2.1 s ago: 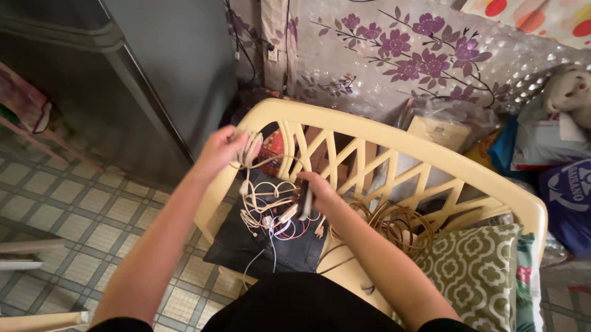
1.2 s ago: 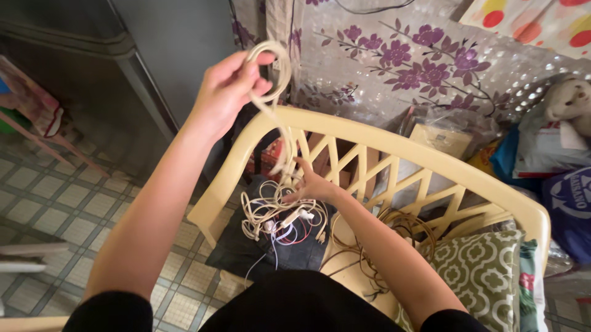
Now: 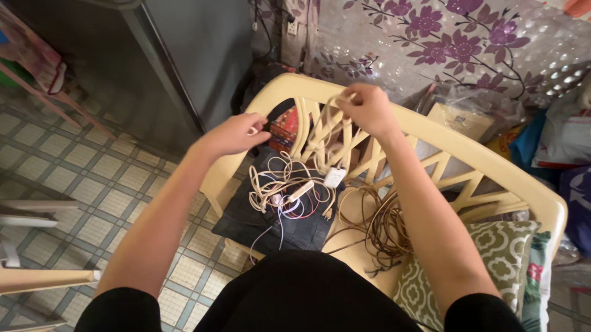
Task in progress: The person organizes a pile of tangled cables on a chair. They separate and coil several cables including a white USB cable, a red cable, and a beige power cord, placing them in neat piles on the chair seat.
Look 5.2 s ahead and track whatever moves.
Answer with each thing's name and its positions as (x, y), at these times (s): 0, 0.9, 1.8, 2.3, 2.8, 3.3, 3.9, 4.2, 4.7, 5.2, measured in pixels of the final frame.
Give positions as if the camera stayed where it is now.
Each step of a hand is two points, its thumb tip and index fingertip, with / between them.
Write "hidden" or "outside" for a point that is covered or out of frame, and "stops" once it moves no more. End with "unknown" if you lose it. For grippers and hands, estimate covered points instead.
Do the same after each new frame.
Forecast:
beige extension cord with power strip: (305, 171) (303, 175) (288, 190) (291, 194) stops
brown coiled cord: (380, 226) (380, 226) (380, 226) (397, 228) (383, 225) (377, 223) stops
lavender-white USB cable with charger: (279, 208) (279, 208) (279, 208) (279, 208) (279, 208) (279, 208) (275, 214) (271, 209) (275, 194) (292, 172)
left hand: (269, 138)/(266, 121) (284, 157)/(280, 149) (317, 231)/(312, 231) (363, 232)/(363, 234) (340, 222)/(336, 220) (262, 228)/(253, 230) (265, 247)/(263, 249) (272, 244)/(270, 243) (278, 202)/(277, 208) (291, 144)/(296, 152)
right hand: (338, 103)/(343, 97) (347, 147)/(349, 141) (414, 247)/(411, 251) (378, 249)/(387, 242) (388, 243)/(394, 243) (318, 242)/(320, 234) (275, 243)/(280, 241) (268, 228)/(275, 225) (287, 211)/(287, 208) (301, 172)/(301, 172)

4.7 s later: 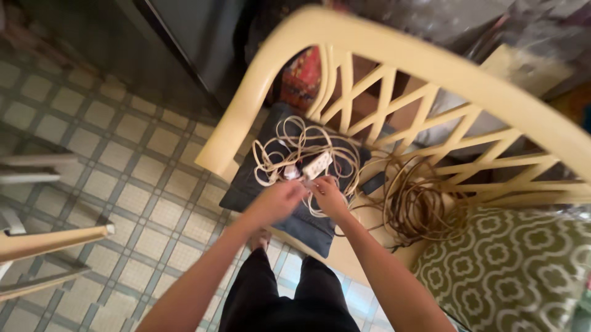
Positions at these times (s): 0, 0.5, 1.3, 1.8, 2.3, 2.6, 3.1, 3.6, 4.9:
lavender-white USB cable with charger: (299, 182) (328, 163) (313, 131) (336, 153) (374, 95) (389, 110) (434, 167) (502, 138) (423, 190)
left hand: (303, 193)/(301, 198) (330, 128)/(335, 138) (316, 83)/(322, 87) (241, 102)/(249, 109) (233, 103)/(243, 109) (299, 120)/(307, 132) (395, 137)/(381, 88) (358, 135)/(352, 128) (364, 119)/(358, 118)
right hand: (310, 188)/(310, 184) (334, 151)/(333, 149) (333, 148)/(312, 153) (358, 124)/(347, 139) (423, 93)/(408, 98) (446, 75)/(424, 82) (511, 110)/(440, 108) outside (467, 129)/(415, 143)

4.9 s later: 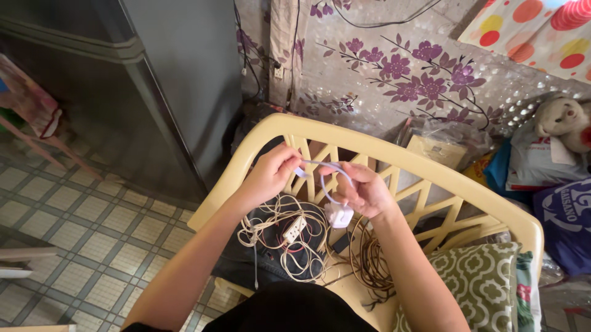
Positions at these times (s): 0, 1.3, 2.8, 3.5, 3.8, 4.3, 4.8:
lavender-white USB cable with charger: (334, 196) (334, 182) (329, 182) (326, 188) stops
left hand: (301, 162)/(299, 162) (318, 189)/(313, 183) (303, 195)/(309, 189) (307, 193)/(305, 189) (303, 192)/(313, 180) (313, 192)/(316, 186) (318, 194)/(320, 189)
right hand: (350, 163)/(327, 172) (335, 160)/(330, 152) (347, 154)/(333, 147) (342, 156)/(326, 152) (345, 154)/(326, 151) (338, 154)/(324, 145) (340, 154)/(322, 150)

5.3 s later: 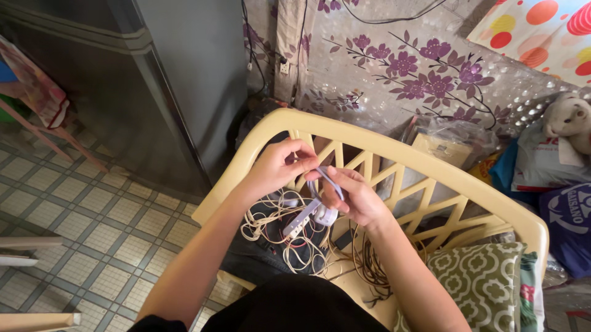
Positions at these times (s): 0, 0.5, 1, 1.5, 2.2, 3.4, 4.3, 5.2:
lavender-white USB cable with charger: (323, 198) (326, 188) (322, 186) (348, 192) (374, 180) (344, 162) (333, 167) (320, 163)
left hand: (316, 165)/(313, 162) (311, 186)/(319, 175) (301, 171)/(303, 156) (342, 166)/(348, 153) (352, 177)/(354, 172) (322, 173)/(321, 173) (330, 153)/(322, 150) (343, 152)/(334, 142)
right hand: (334, 169)/(312, 178) (362, 151)/(328, 148) (350, 154)/(331, 154) (374, 153)/(347, 157) (403, 143)/(380, 132) (366, 126)/(348, 121) (346, 139)/(326, 141) (341, 137)/(327, 133)

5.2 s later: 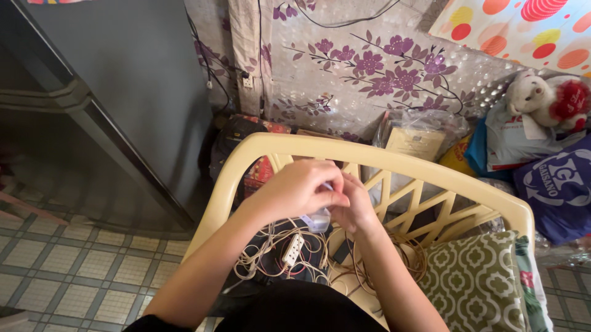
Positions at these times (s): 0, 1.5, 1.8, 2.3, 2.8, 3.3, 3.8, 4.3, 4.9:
lavender-white USB cable with charger: (319, 210) (318, 162) (311, 179) (315, 200) (305, 198) (314, 187) (326, 183) (313, 192) (315, 187)
left hand: (345, 202)/(332, 191) (300, 184)/(298, 182) (303, 182)/(299, 176) (295, 173)/(292, 167) (289, 151)/(298, 164) (296, 167)/(300, 166) (314, 196)/(315, 187) (314, 187)/(303, 182) (295, 224)/(289, 214)
right hand: (333, 172)/(317, 169) (316, 156)/(324, 130) (308, 172)/(306, 154) (318, 175)/(296, 185) (320, 167)/(291, 166) (333, 154)/(307, 149) (342, 144)/(323, 137) (315, 169)/(302, 162) (330, 154)/(311, 152)

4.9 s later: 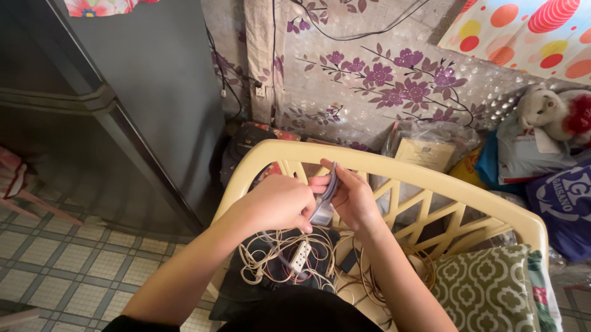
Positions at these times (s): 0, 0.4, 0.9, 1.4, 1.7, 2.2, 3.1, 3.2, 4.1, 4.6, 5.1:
lavender-white USB cable with charger: (325, 197) (328, 199) (335, 200) (321, 211) (316, 217) (326, 216) (339, 191) (340, 191) (321, 214) (323, 206) (337, 191)
left hand: (304, 233)/(299, 223) (303, 229)/(294, 219) (301, 232)/(294, 219) (313, 204)/(304, 198) (316, 192)/(309, 181) (321, 182)/(319, 181) (316, 216)/(317, 208) (318, 217)/(315, 214) (314, 192)/(305, 181) (318, 175)/(312, 172) (307, 191)/(317, 176)
right hand: (341, 165)/(322, 162) (340, 166)/(322, 165) (349, 163)/(330, 168) (327, 180)/(309, 183) (322, 199)/(304, 198) (329, 195)/(312, 193) (356, 168)/(340, 157) (351, 170)/(336, 159) (318, 211)/(306, 208) (335, 195)/(319, 200) (357, 176)/(339, 160)

